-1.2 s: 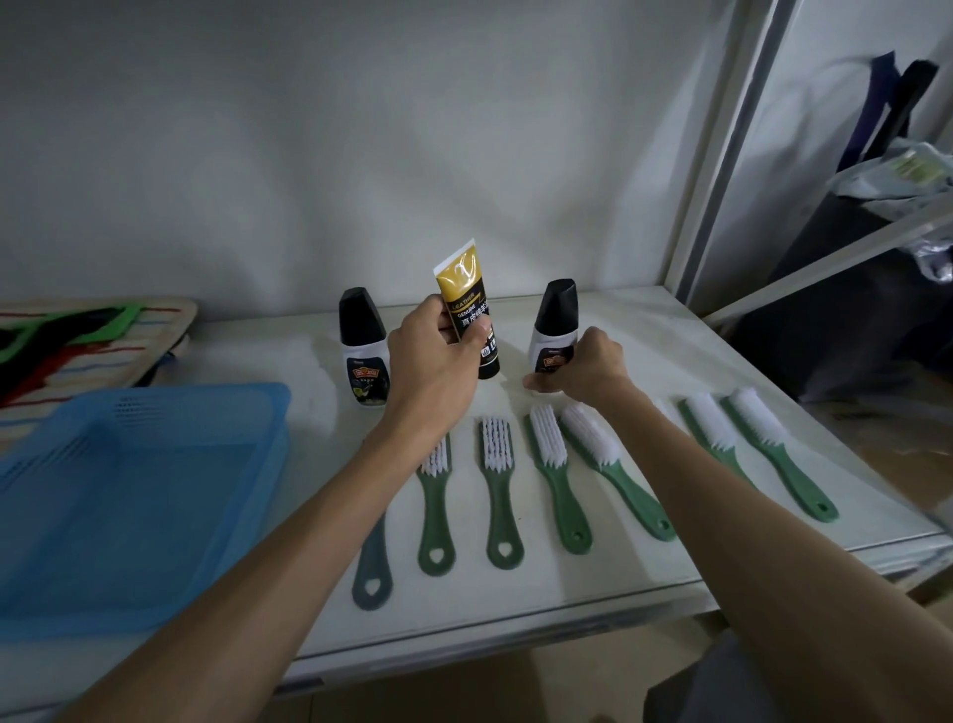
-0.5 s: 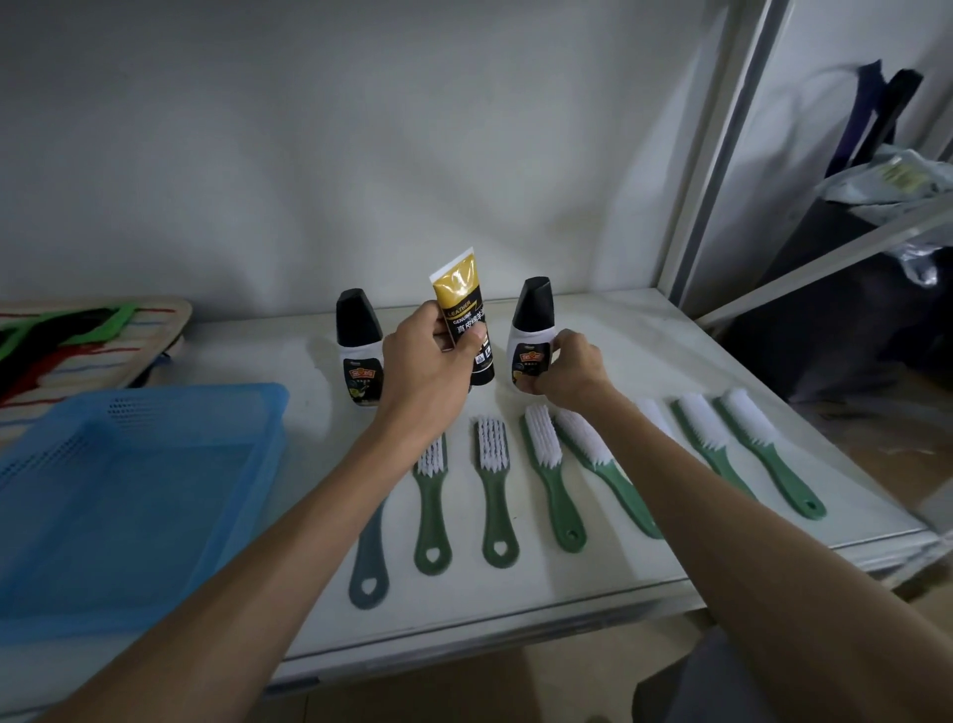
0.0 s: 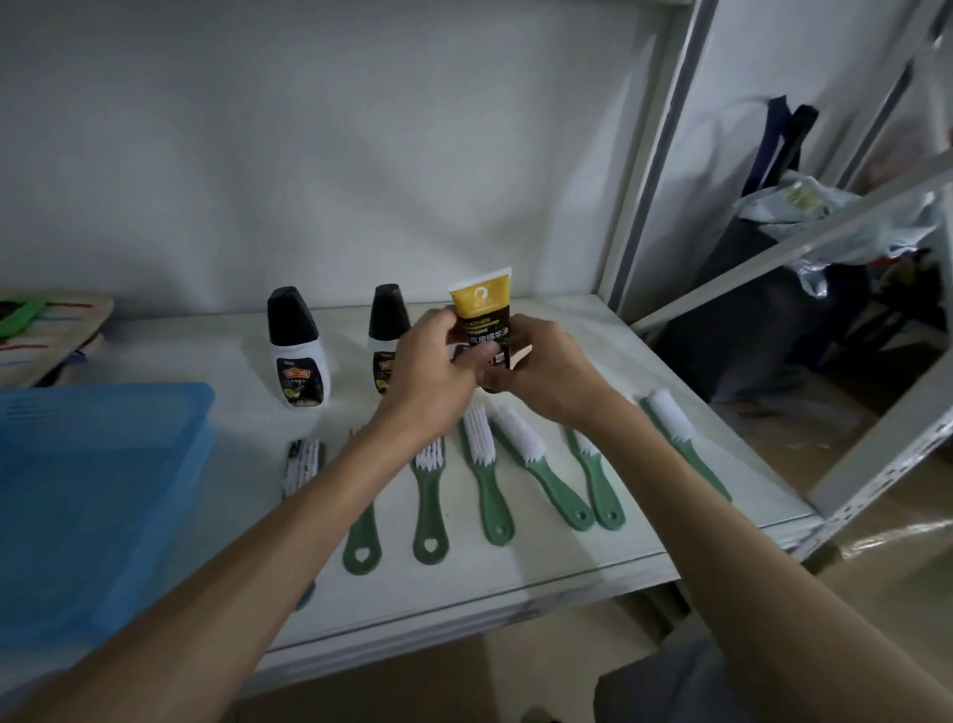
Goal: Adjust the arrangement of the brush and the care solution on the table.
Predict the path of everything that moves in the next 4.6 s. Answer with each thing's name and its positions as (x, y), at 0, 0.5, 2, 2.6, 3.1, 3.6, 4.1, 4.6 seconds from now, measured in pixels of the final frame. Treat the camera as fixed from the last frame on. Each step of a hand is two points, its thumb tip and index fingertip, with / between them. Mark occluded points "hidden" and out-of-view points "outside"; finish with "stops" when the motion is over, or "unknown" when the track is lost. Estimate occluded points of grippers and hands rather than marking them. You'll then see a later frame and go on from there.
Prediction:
yellow and black tube: (484, 325) (571, 339) stops
green brush with white bristles: (539, 465) (527, 446) (542, 461) (543, 461) (543, 460) (542, 456) (543, 482) (543, 482)
green brush with white bristles: (683, 441) (683, 441) (683, 441) (701, 447) (689, 416) (682, 409) (689, 452) (689, 452)
blue plastic basket: (67, 499) (67, 499) (67, 499) (67, 499) (67, 499) (67, 499) outside outside
left hand: (490, 343)/(482, 321) (591, 501)/(586, 443) (592, 519)/(582, 463) (600, 576)/(587, 533) (609, 553)/(598, 486) (570, 512)/(568, 446) (157, 470)/(126, 518) (227, 443)/(194, 500)
right hand: (475, 372)/(489, 350) (554, 359)/(573, 354) (617, 454)/(647, 439) (690, 446)/(718, 433) (644, 445)/(675, 444) (638, 430)/(665, 420) (522, 382)/(530, 404) (504, 386)/(511, 402)

